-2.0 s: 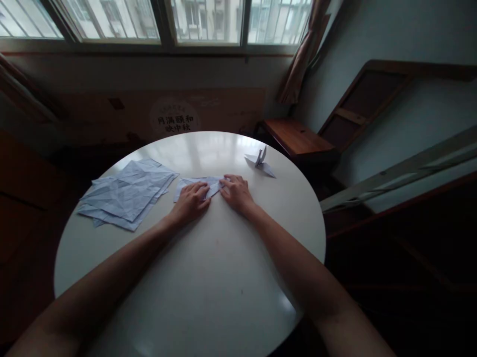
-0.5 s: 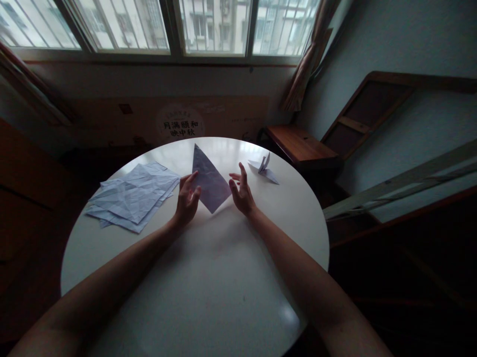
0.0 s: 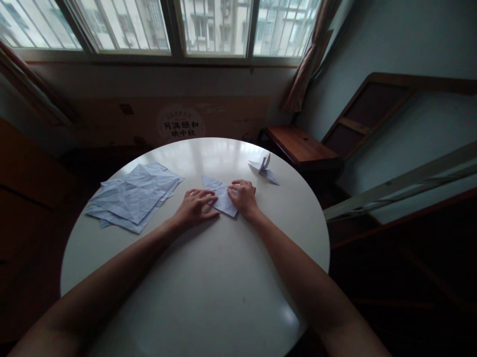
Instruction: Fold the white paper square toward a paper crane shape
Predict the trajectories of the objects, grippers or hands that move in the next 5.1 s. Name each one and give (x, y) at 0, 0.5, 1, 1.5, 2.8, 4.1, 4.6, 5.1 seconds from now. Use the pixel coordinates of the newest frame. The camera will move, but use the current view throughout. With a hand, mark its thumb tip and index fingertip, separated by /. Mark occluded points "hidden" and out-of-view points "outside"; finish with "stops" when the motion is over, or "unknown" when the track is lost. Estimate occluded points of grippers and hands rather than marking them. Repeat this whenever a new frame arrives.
white folded paper sheet: (221, 197) (213, 191) (212, 185) (215, 187) (215, 185) (217, 190) (215, 188) (215, 187)
left hand: (218, 214)/(219, 200) (211, 202)/(212, 193) (207, 198)/(212, 194) (211, 201)/(215, 198) (211, 202)/(217, 197) (211, 202)/(211, 192) stops
right hand: (228, 189)/(226, 190) (216, 208)/(213, 194) (224, 194)/(221, 182) (226, 192)/(222, 191) (230, 189)/(230, 194) (221, 193)/(222, 197) (222, 195)/(218, 192) (223, 197)/(217, 189)

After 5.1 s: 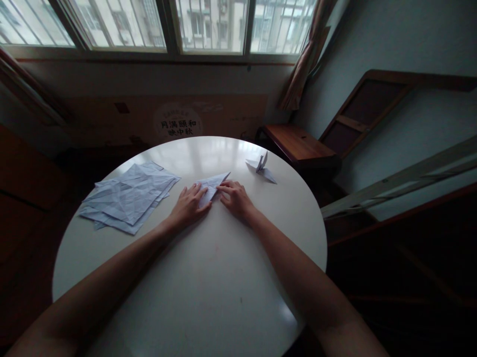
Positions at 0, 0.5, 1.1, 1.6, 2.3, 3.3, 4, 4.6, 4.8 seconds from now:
left hand: (210, 203)/(208, 190) (211, 201)/(211, 190) (210, 203)/(210, 192) (210, 203)/(211, 191) (210, 202)/(212, 191) (210, 203)/(212, 191) (209, 202)/(206, 181) (204, 197)/(208, 195) (201, 194)/(204, 195)
right hand: (221, 196)/(215, 188) (219, 196)/(214, 187) (222, 191)/(218, 178) (219, 194)/(214, 190) (219, 192)/(213, 188) (221, 192)/(214, 189) (222, 187)/(217, 186) (228, 186)/(221, 187) (229, 187)/(223, 174)

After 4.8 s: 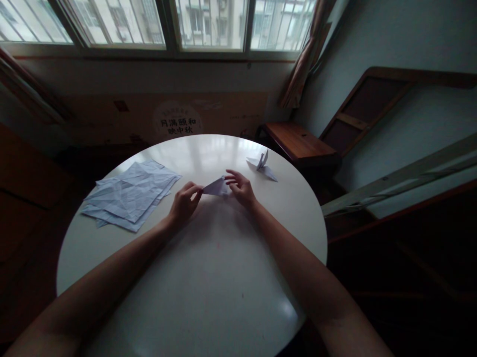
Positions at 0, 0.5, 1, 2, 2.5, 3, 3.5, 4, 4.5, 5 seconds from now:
white folded paper sheet: (217, 187) (207, 179) (208, 179) (214, 189) (214, 188) (214, 189) (213, 187) (217, 190) (217, 188) (219, 184)
left hand: (202, 191)/(205, 193) (195, 186)/(200, 185) (200, 188)/(204, 180) (211, 199)/(215, 196) (209, 199)/(212, 191) (209, 199)/(213, 192) (209, 199)/(213, 191) (211, 199)/(216, 194) (211, 199)/(216, 191) (211, 199)/(213, 183)
right hand: (229, 185)/(224, 172) (221, 184)/(223, 169) (221, 183)/(217, 179) (218, 191)/(216, 189) (218, 194)/(214, 188) (219, 193)/(215, 190) (221, 191)/(214, 187) (220, 188)/(216, 183) (221, 189)/(216, 186) (224, 182)/(222, 182)

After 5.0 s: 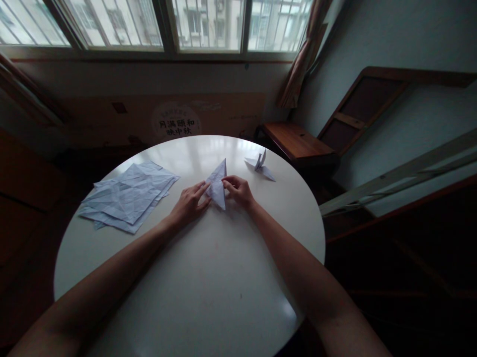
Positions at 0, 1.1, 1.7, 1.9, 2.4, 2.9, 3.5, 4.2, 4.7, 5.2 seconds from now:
white folded paper sheet: (217, 184) (211, 179) (207, 179) (203, 179) (200, 177) (208, 179) (208, 183) (212, 190) (213, 193) (213, 189)
left hand: (210, 199)/(211, 184) (202, 189)/(209, 181) (203, 188)/(204, 191) (198, 185)/(198, 187) (195, 181)/(193, 185) (202, 187)/(203, 188) (197, 186)/(203, 180) (199, 187)/(201, 182) (201, 186)/(201, 184) (202, 187)/(200, 176)
right hand: (222, 182)/(220, 182) (213, 196)/(207, 180) (214, 196)/(208, 187) (218, 190)/(215, 176) (222, 193)/(215, 180) (217, 188)/(216, 175) (217, 189)/(215, 185) (220, 192)/(214, 189) (215, 199)/(210, 199) (217, 201)/(213, 198)

